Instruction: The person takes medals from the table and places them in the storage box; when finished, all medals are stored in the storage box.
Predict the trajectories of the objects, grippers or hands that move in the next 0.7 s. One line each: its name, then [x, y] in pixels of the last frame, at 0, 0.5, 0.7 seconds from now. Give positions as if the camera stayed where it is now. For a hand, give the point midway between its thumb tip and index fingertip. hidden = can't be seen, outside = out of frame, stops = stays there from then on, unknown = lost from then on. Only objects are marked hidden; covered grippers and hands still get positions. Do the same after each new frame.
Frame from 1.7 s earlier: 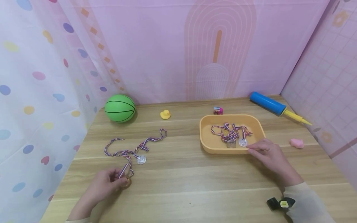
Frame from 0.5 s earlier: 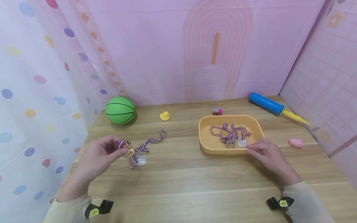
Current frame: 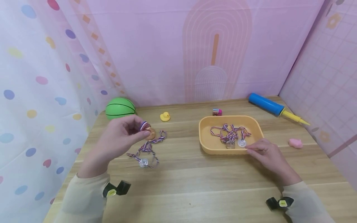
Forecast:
gold medal with striped ribbon: [150, 134] [181, 115] [189, 108]
left hand: [141, 132] [172, 113] [179, 105]

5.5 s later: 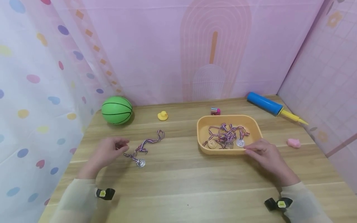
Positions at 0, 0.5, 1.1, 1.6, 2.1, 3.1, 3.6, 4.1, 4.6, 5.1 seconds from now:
silver medal with striped ribbon: [141, 163] [140, 165] [141, 164] [140, 165] [138, 165] [137, 164] [138, 162] [139, 162] [141, 159] [147, 153]
left hand: [122, 145] [125, 161] [132, 162] [134, 163] [134, 163] [133, 162] [132, 160] [132, 160] [133, 157] [139, 149]

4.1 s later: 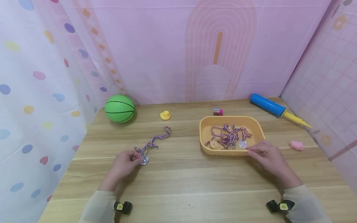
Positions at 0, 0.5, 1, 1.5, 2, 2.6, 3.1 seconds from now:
silver medal with striped ribbon: [144, 160] [146, 157] [153, 149] [159, 140] [167, 127] [190, 110] [209, 101]
left hand: [135, 159] [136, 155] [142, 148] [147, 138] [155, 125] [177, 109] [197, 101]

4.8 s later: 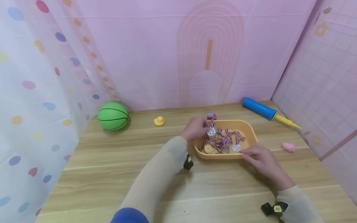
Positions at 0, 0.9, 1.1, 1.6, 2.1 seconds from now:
silver medal with striped ribbon: [211, 131] [209, 138] [209, 138] stops
left hand: [200, 129] [196, 132] [197, 133] [196, 129] [143, 146]

